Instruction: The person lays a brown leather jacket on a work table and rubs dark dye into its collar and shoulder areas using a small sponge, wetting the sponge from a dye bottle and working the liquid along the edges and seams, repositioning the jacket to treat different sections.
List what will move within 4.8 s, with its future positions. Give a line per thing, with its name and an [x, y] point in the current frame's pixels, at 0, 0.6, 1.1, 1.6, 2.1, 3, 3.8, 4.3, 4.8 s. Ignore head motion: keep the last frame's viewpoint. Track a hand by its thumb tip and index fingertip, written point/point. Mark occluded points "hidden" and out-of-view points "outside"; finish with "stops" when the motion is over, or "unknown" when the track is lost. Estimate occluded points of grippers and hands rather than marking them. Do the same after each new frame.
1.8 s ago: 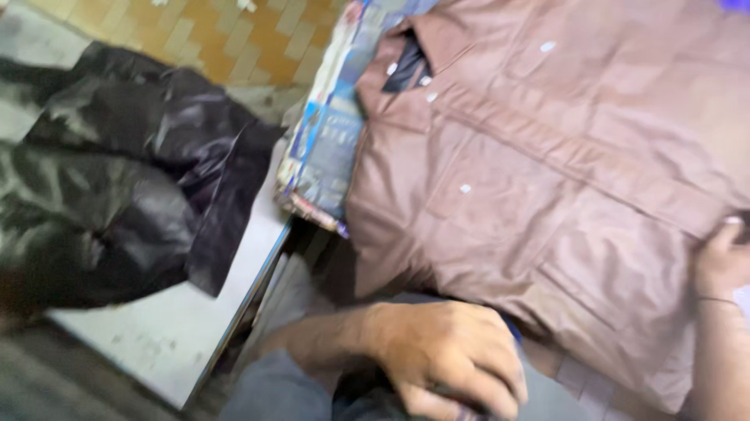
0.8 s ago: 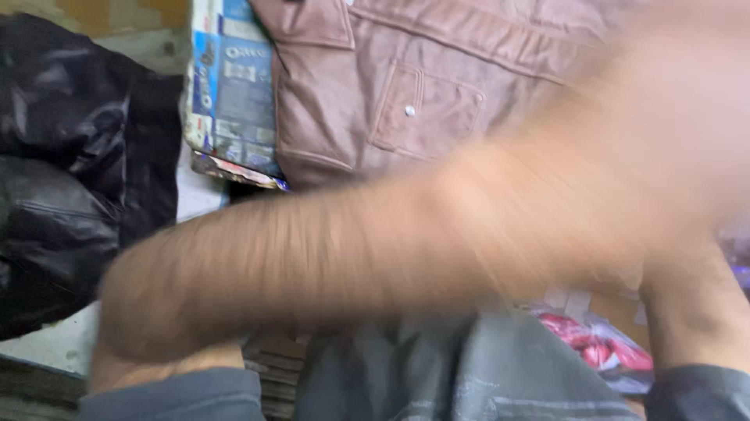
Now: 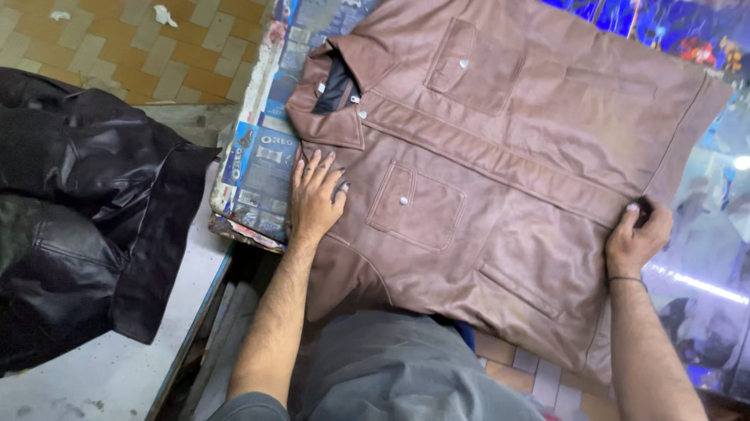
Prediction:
left hand: [345, 187]/[340, 170] [322, 221]/[308, 200] [348, 49]/[353, 53] [343, 97]/[358, 74] [324, 117]/[322, 74] [284, 140]/[274, 116] [338, 153]/[338, 136] [332, 114]/[320, 100] [361, 110]/[345, 103]

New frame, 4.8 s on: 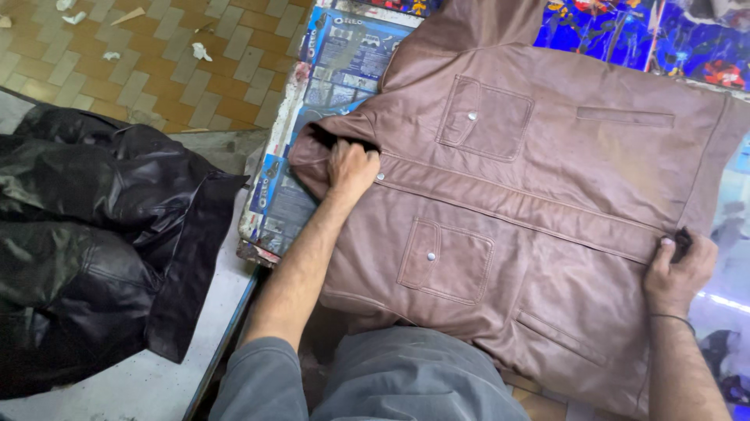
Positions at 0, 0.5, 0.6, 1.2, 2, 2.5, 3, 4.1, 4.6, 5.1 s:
brown leather jacket: [516, 205] [517, 207] [515, 206] [524, 214] [544, 225] outside [571, 217] [570, 183] [552, 184] [555, 198]
left hand: [379, 143]/[363, 136] [351, 146]/[346, 137] [358, 154]/[332, 141] [348, 257]/[318, 245] [371, 297]/[365, 283] unknown
right hand: [670, 241]/[682, 230] [678, 235]/[706, 224] [675, 233]/[713, 227] [698, 255]/[711, 232] [711, 248]/[701, 231] outside outside [733, 213]/outside [726, 219]/[742, 207] unknown

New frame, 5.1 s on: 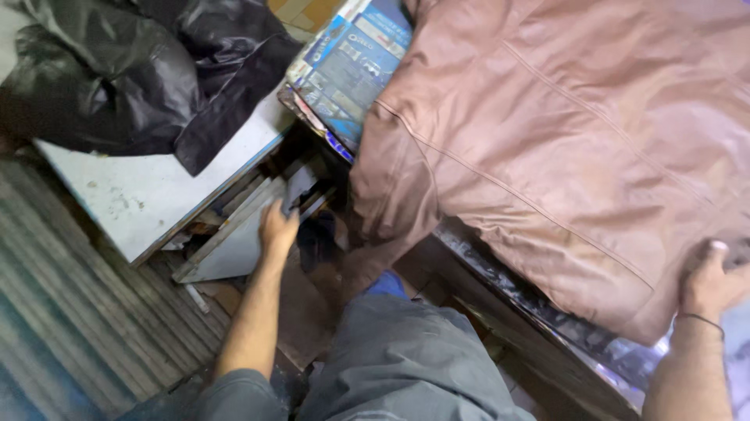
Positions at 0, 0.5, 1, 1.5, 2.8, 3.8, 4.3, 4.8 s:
brown leather jacket: [580, 134] [583, 151] [600, 146] [579, 137] [654, 114] outside stops
left hand: [300, 204]/[279, 188] [403, 105]/[377, 87] [394, 107]/[372, 89] [349, 115]/[335, 97] [537, 308]/[561, 296] outside outside outside

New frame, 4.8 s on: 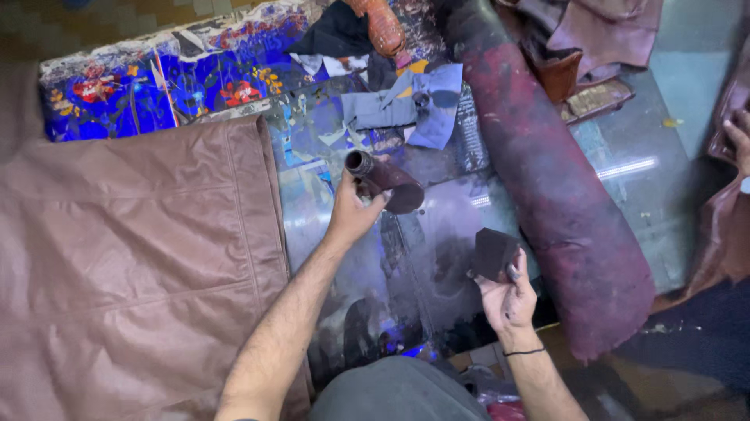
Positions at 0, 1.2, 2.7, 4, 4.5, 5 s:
dark dye bottle: [387, 181] [397, 223] [378, 231] [383, 238] [385, 235] [390, 232]
small dye-stained sponge: [495, 254] [481, 264] stops
left hand: [387, 191]/[369, 156] [403, 243]/[388, 213] [390, 232]/[370, 208] [391, 241]/[385, 215] stops
right hand: [513, 264]/[510, 236] [473, 283]/[479, 258] [472, 284]/[482, 260] stops

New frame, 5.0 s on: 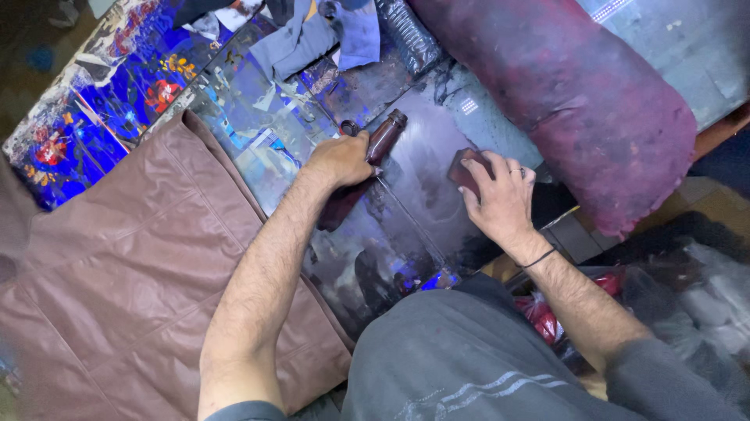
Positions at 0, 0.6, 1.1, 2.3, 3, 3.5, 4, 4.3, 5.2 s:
dark dye bottle: [363, 170] [363, 169] [363, 169] [363, 168] [363, 168] [364, 170] [339, 167] [300, 65] [323, 53]
small dye-stained sponge: [469, 171] [470, 170] [470, 170] [472, 168] [471, 167] [464, 129] [472, 163] [480, 172] [442, 137]
left hand: [373, 171]/[360, 146] [370, 169]/[360, 146] [372, 169]/[361, 145] [371, 167]/[361, 144] [373, 168]/[363, 145] [380, 178]/[375, 146] [356, 156]/[351, 124] [292, 37]/[278, 28] [322, 90]/[284, 75]
right hand: [465, 192]/[466, 161] [465, 192]/[467, 162] [466, 191]/[467, 162] [467, 190]/[467, 160] [466, 189]/[468, 158] [469, 122]/[462, 107] [488, 146]/[471, 143] [500, 161]/[484, 152] [447, 149]/[443, 126]

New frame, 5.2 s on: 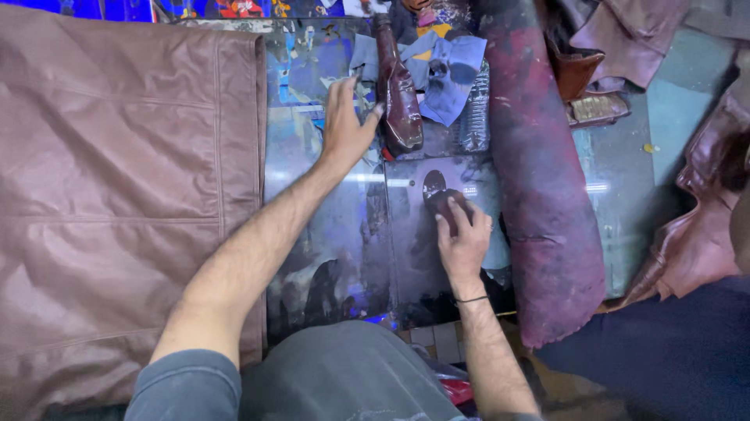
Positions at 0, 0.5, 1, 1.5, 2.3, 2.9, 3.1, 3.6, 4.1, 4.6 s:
brown leather jacket: [111, 210] [111, 210] [111, 210] outside outside outside outside outside stops
small dye-stained sponge: [446, 209] [438, 239] [444, 241] [429, 251] [429, 251] [429, 251] [429, 251] [429, 251] [429, 251] [446, 250]
left hand: [376, 114]/[354, 81] [288, 229]/[269, 195] [174, 224]/[158, 202] outside outside [198, 271]/[188, 245] [192, 262]/[187, 250] [204, 292]/[202, 281] [271, 193]/[259, 145] [285, 206]/[274, 157]
right hand: [442, 220]/[452, 202] [440, 246]/[447, 229] [435, 248]/[475, 224] [264, 234]/[299, 200] [188, 310]/[243, 272] [324, 142]/[343, 110] [326, 130]/[338, 97] [304, 160]/[328, 123] [325, 187]/[343, 159] [438, 260]/[451, 242]

